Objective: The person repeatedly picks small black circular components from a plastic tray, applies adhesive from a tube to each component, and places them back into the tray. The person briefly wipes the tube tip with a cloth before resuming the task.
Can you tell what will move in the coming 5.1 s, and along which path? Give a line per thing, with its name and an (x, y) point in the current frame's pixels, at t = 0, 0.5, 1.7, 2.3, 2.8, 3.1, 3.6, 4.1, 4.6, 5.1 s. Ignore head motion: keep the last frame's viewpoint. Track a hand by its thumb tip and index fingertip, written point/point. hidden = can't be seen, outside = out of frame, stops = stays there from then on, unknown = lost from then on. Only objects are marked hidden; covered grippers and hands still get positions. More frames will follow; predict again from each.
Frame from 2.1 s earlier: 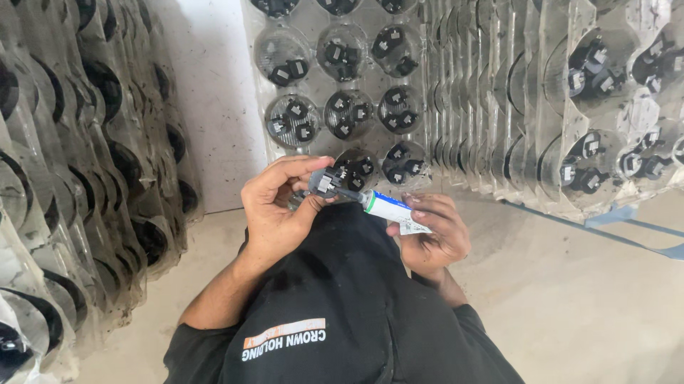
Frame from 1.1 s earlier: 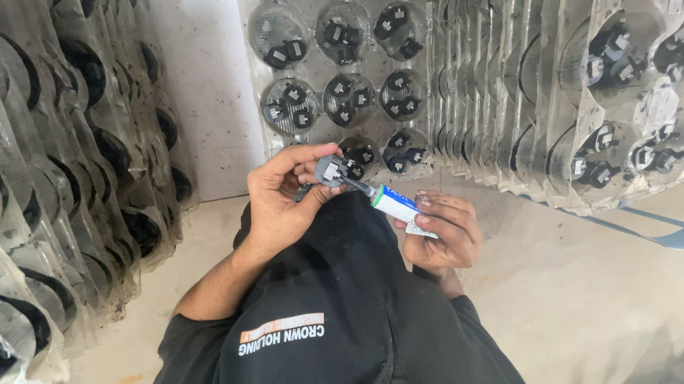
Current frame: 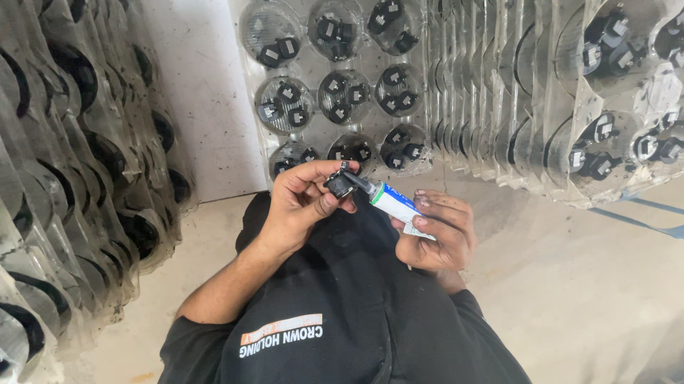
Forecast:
white and blue adhesive tube: (397, 205) (412, 200) (419, 163) (396, 197) (392, 198) (392, 200) (390, 200) (398, 197) (396, 197) (415, 197)
small black round component: (340, 183) (316, 131) (263, 12) stops
small black round component: (269, 55) (269, 55) (264, 51) (315, 157) (324, 161) (327, 159) (327, 156) (345, 171) (343, 169) (262, 63)
left hand: (335, 199)/(343, 166) (316, 145)/(311, 118) (269, 58)/(259, 42) (323, 167)/(313, 137) (327, 178)/(330, 137) (333, 178)/(332, 135) (336, 173)/(334, 131) (341, 184)/(352, 154) (334, 180)/(352, 153) (270, 73)/(251, 46)
right hand: (399, 206)/(421, 218) (408, 210)/(435, 210) (435, 179)/(445, 155) (392, 215)/(428, 207) (389, 210)/(419, 215) (391, 207)/(415, 219) (390, 208)/(412, 221) (398, 208)/(424, 218) (394, 203)/(416, 216) (409, 212)/(440, 213)

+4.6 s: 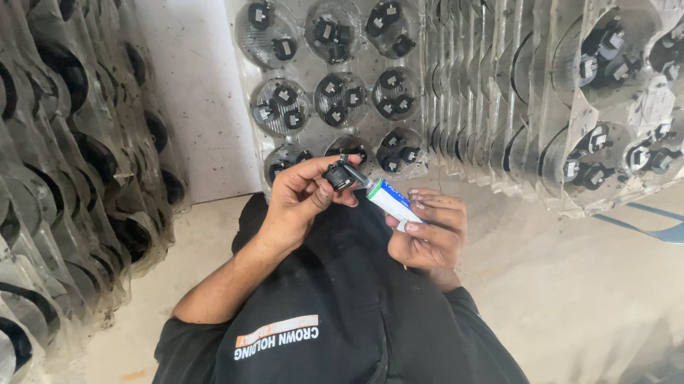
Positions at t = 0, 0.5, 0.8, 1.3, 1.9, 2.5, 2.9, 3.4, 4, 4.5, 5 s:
white and blue adhesive tube: (392, 203) (410, 203) (403, 200) (410, 195) (410, 181) (394, 206) (392, 213) (384, 212) (380, 212) (392, 208) (382, 203)
small black round component: (339, 176) (258, 65) (253, 45) stops
small black round component: (284, 48) (284, 48) (284, 48) (284, 48) (293, 106) (319, 171) (321, 172) (326, 173) (321, 170) (331, 178) (332, 177)
left hand: (330, 185)/(348, 158) (266, 75)/(248, 47) (260, 59)/(238, 46) (268, 49)/(279, 32) (303, 119)/(275, 105) (331, 179)/(319, 150) (322, 181)/(319, 147) (331, 189)/(328, 151) (329, 187)/(324, 147) (331, 192)/(335, 157) (326, 190)/(333, 160)
right hand: (390, 209)/(412, 223) (405, 219)/(435, 219) (401, 215)/(430, 215) (409, 210)/(435, 209) (402, 200)/(435, 191) (389, 218)/(422, 221) (389, 220)/(417, 231) (386, 217)/(405, 235) (381, 216)/(398, 234) (394, 216)/(416, 228) (380, 207)/(402, 223)

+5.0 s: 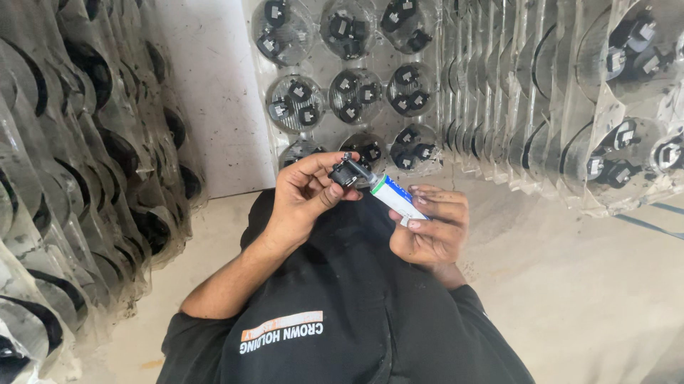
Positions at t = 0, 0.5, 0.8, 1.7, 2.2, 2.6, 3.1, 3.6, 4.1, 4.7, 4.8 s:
white and blue adhesive tube: (397, 199) (407, 186) (428, 179) (443, 172) (434, 176) (427, 181) (407, 186) (401, 206) (394, 210) stops
small black round component: (346, 173) (342, 157) (288, 46) (295, 41) stops
small black round component: hidden hidden hidden hidden hidden hidden (328, 133) (334, 169) stops
left hand: (339, 186)/(347, 156) (342, 172)/(340, 138) (288, 63)/(281, 30) (320, 26)/(332, 10) unknown
right hand: (394, 203)/(416, 220) (406, 196)/(434, 203) (425, 191)/(453, 196) (441, 182)/(465, 186) (433, 186)/(459, 189) (426, 193)/(454, 189) (409, 194)/(437, 193) (399, 210)/(426, 223) (398, 219)/(413, 230) stops

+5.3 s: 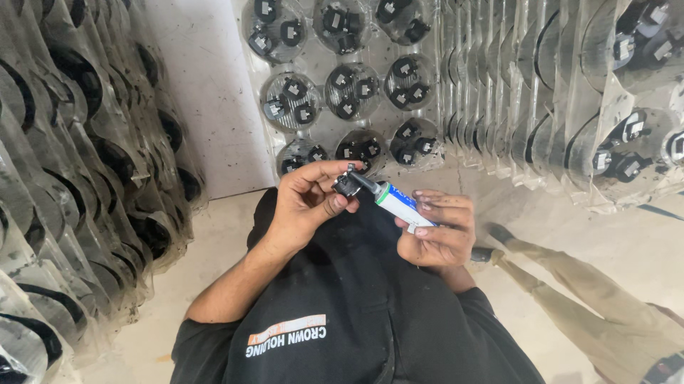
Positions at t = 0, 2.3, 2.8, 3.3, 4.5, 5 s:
white and blue adhesive tube: (402, 206) (406, 181) (409, 186) (403, 192) (404, 222) (402, 220)
small black round component: hidden hidden outside (312, 147) (340, 183) (344, 178)
right hand: (401, 210)/(424, 226) (403, 193)/(427, 197) (408, 197)/(434, 196) (399, 198)/(433, 199) (400, 235)/(423, 243) (401, 228)/(423, 240)

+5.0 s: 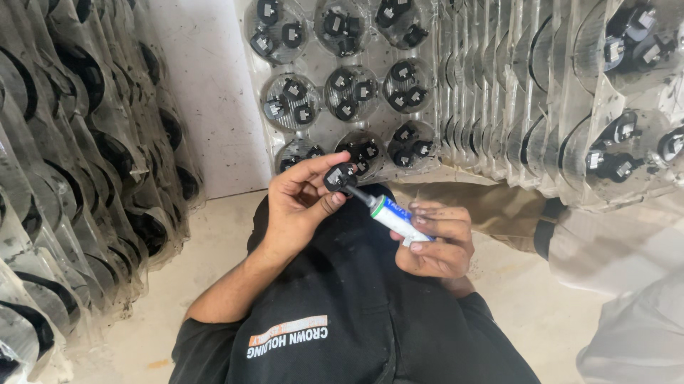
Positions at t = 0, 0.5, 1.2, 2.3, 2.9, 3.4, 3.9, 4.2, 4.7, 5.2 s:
white and blue adhesive tube: (398, 220) (406, 216) (404, 212) (417, 194) (418, 189) (415, 192) (421, 192) (426, 183) (411, 205) (400, 212)
small black round component: (341, 177) (354, 190) (349, 184) hidden hidden hidden hidden hidden hidden hidden
small black round component: hidden hidden hidden hidden hidden hidden outside (295, 87) (336, 167) (337, 173)
left hand: (347, 198)/(343, 156) (351, 205)/(357, 170) (338, 197)/(355, 168) unknown
right hand: (397, 228)/(418, 239) (401, 230)/(426, 238) (403, 220)/(425, 233) (415, 206)/(443, 212) (415, 202)/(441, 206) (413, 203)/(438, 208) (421, 202)/(445, 205) (421, 195)/(453, 193) (410, 212)/(441, 222) (398, 220)/(419, 232)

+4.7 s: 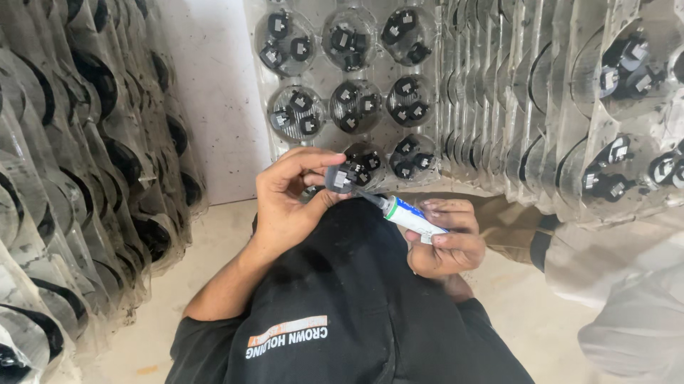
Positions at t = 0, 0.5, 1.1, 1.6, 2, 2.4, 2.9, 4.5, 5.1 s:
white and blue adhesive tube: (411, 218) (400, 224) (399, 226) (398, 226) (414, 222) (408, 225) (408, 222) (433, 201) (436, 202)
small black round component: (340, 178) (340, 184) (340, 184) (341, 182) (351, 189) (359, 199) (357, 195) hidden hidden
left hand: (342, 189)/(340, 158) (338, 199)/(343, 159) (341, 200)/(344, 159) (347, 200)/(345, 157) (352, 207)/(354, 168) (354, 212)/(362, 179) (352, 208)/(361, 177) (297, 5)/outside (336, 64)/(347, 37)
right hand: (410, 224)/(441, 235) (398, 232)/(419, 244) (397, 232)/(417, 247) (395, 234)/(416, 246) (411, 230)/(437, 242) (405, 233)/(433, 247) (406, 229)/(432, 243) (431, 211)/(458, 218) (435, 213)/(465, 218)

